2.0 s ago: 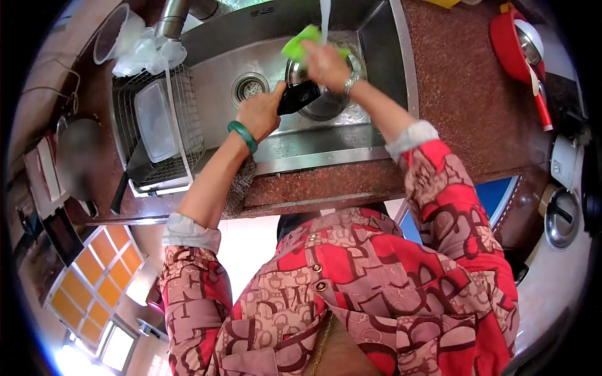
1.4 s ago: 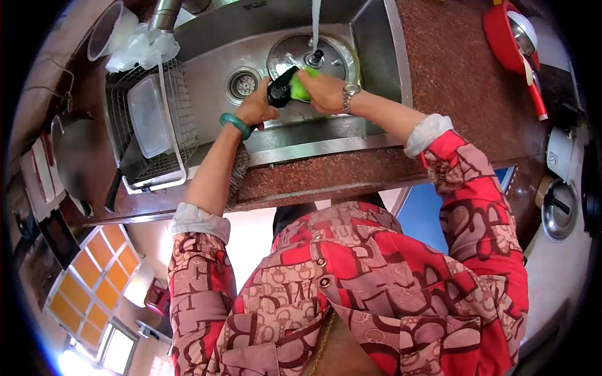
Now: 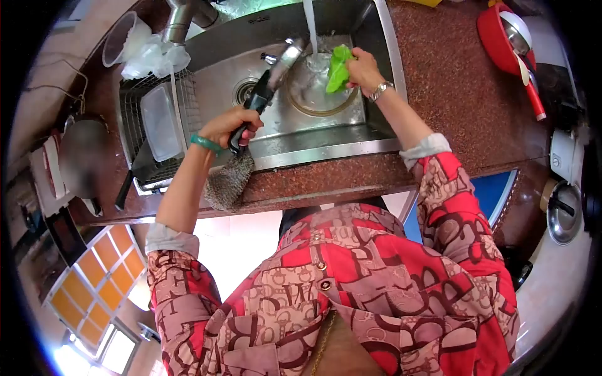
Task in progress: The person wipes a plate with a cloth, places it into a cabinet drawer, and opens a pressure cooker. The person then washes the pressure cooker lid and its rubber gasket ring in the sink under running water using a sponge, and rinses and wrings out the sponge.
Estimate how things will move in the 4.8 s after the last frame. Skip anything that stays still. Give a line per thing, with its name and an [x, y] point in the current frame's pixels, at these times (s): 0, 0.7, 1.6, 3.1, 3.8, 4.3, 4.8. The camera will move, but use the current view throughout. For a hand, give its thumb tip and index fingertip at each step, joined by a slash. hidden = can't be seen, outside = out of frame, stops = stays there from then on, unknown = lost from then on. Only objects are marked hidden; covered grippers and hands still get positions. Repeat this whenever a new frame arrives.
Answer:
steel pressure cooker lid with black handle: [280, 69] [297, 64] [303, 94] [191, 146] [176, 177] [178, 162] [187, 159]
green sponge: [339, 69] [301, 95] [345, 124] stops
left hand: [260, 123]/[262, 119] [287, 122]/[299, 123] [290, 152]/[278, 131] [211, 214]/[195, 175] [172, 245]/[159, 223] [64, 172]/[62, 168] [77, 157]/[77, 154]
right hand: [348, 61]/[343, 56] [307, 92]/[304, 90] [362, 96]/[366, 98] [218, 188]/[209, 176] [232, 191]/[223, 185] [199, 205]/[194, 199] [203, 201]/[200, 195]

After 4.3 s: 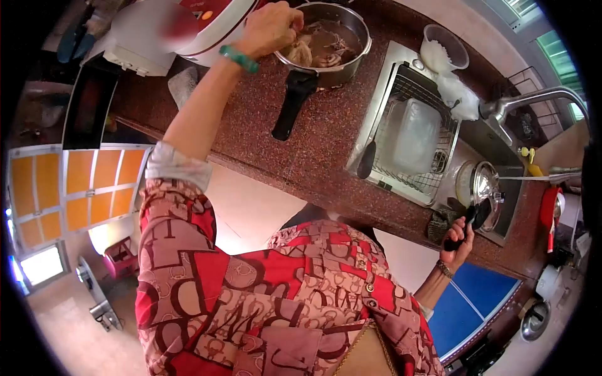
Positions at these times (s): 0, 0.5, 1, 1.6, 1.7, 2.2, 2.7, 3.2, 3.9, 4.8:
steel pressure cooker lid with black handle: [484, 193] [481, 189] [477, 190] [476, 193] [477, 194] [486, 189] [486, 151] [368, 34] [356, 39] [253, 27]
left hand: [290, 30]/[295, 23] [295, 39]/[301, 37] [296, 40]/[293, 35] [312, 39]/[316, 36] [290, 45]/[295, 40] [315, 24]/[317, 15] [279, 67]/[269, 54] [321, 98]/[310, 88] [330, 96]/[320, 84] [243, 136]/[244, 135]
right hand: [471, 225]/[466, 218] [466, 223]/[460, 217] [461, 221]/[456, 215] [458, 222]/[452, 215] [458, 222]/[453, 216] [475, 223]/[470, 219] [450, 203]/[445, 203] [374, 102]/[371, 106] [361, 98]/[360, 104] [498, 180]/[494, 180]

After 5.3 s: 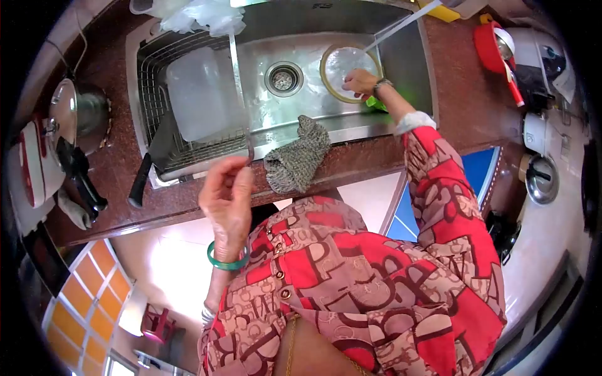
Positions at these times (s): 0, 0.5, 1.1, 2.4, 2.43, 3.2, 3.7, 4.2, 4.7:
green sponge: [373, 102] [373, 102] [373, 102] [332, 67] [334, 67] [370, 77] [371, 71] [341, 67] [319, 84]
yellowish rubber gasket ring: [350, 72] [350, 72] [350, 72] [350, 72] [350, 72] [350, 72] [301, 80] [302, 70] [284, 87]
dark grey knitted dishcloth: [296, 156] [296, 156] [307, 140] hidden hidden [416, 47] stops
left hand: [246, 170]/[243, 159] [259, 165]/[253, 156] [291, 173]/[292, 151] [269, 139]/[256, 106] [265, 151]/[255, 115] [318, 43]/[292, 33] [279, 81]/[270, 75] [325, 67]/[311, 67] [296, 78]/[286, 75]
right hand: [345, 85]/[347, 86] [309, 82]/[313, 83] outside/[293, 7] [338, 63]/[342, 67] [339, 64]/[343, 68] [362, 86]/[360, 85] [366, 72]/[356, 71] [328, 77]/[331, 74] [322, 79]/[322, 71]

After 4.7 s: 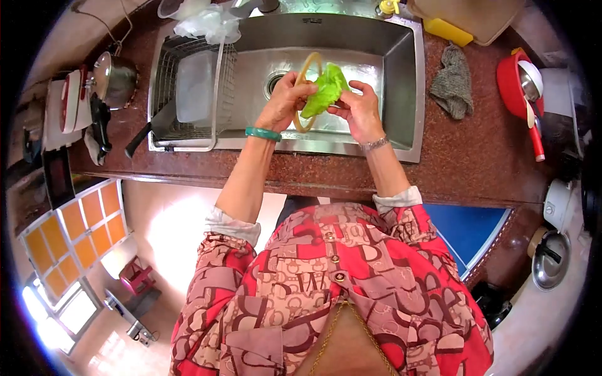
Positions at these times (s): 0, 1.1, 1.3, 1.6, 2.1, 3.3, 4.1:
green sponge: [325, 89] [323, 86] [323, 90] [317, 89] [328, 53] [353, 63] [342, 68]
yellowish rubber gasket ring: [308, 91] [301, 101] [303, 106] [304, 94] [324, 80] [321, 85] [322, 104]
left hand: [315, 83]/[310, 80] [314, 82]/[318, 78] [319, 87]/[319, 78] [325, 87]/[318, 71] [317, 77]/[329, 91] [290, 82]/[298, 94] [326, 85]/[322, 103]
right hand: [341, 90]/[347, 84] [337, 89]/[337, 83] [340, 92]/[341, 82] [326, 86]/[344, 61] [335, 63]/[337, 39] [349, 70]/[356, 61] [351, 72]/[342, 60]

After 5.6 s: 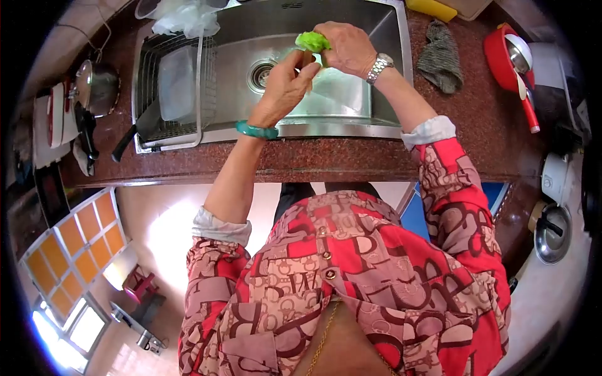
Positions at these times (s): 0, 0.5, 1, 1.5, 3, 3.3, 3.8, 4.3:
green sponge: [313, 41] [326, 50] [335, 49] [337, 43] [353, 78] stops
yellowish rubber gasket ring: [310, 75] [300, 82] [299, 87] [301, 74] [340, 73] [328, 29] [328, 33] [331, 60]
left hand: [315, 64]/[315, 68] [298, 78]/[290, 70] [284, 85]/[282, 87] [276, 89]/[275, 83] [284, 23]/[270, 12] outside [309, 35]/[294, 20] [336, 31]/[341, 36]
right hand: [326, 48]/[318, 36] [329, 54]/[327, 44] [333, 53]/[330, 42] [339, 51]/[337, 42] [335, 40]/[343, 40] [348, 29]/[349, 30] [335, 4]/[344, 16] [340, 22]/[345, 29]

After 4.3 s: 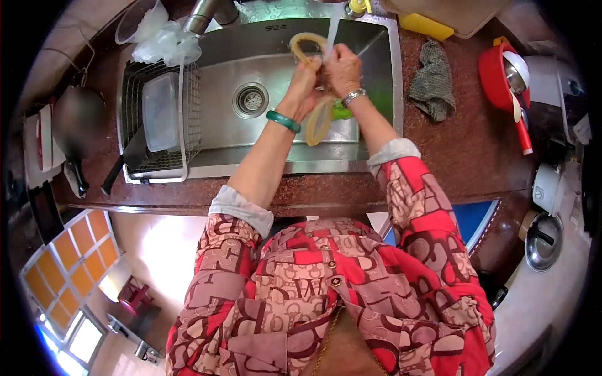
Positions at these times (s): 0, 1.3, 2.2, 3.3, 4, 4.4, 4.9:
yellowish rubber gasket ring: [315, 89] [311, 53] [349, 174] hidden hidden hidden hidden
left hand: [320, 57]/[326, 63] [268, 56]/[262, 48] [301, 101]/[320, 119] unknown
right hand: [325, 46]/[331, 53] [338, 46]/[333, 34] [367, 141]/[363, 133] unknown

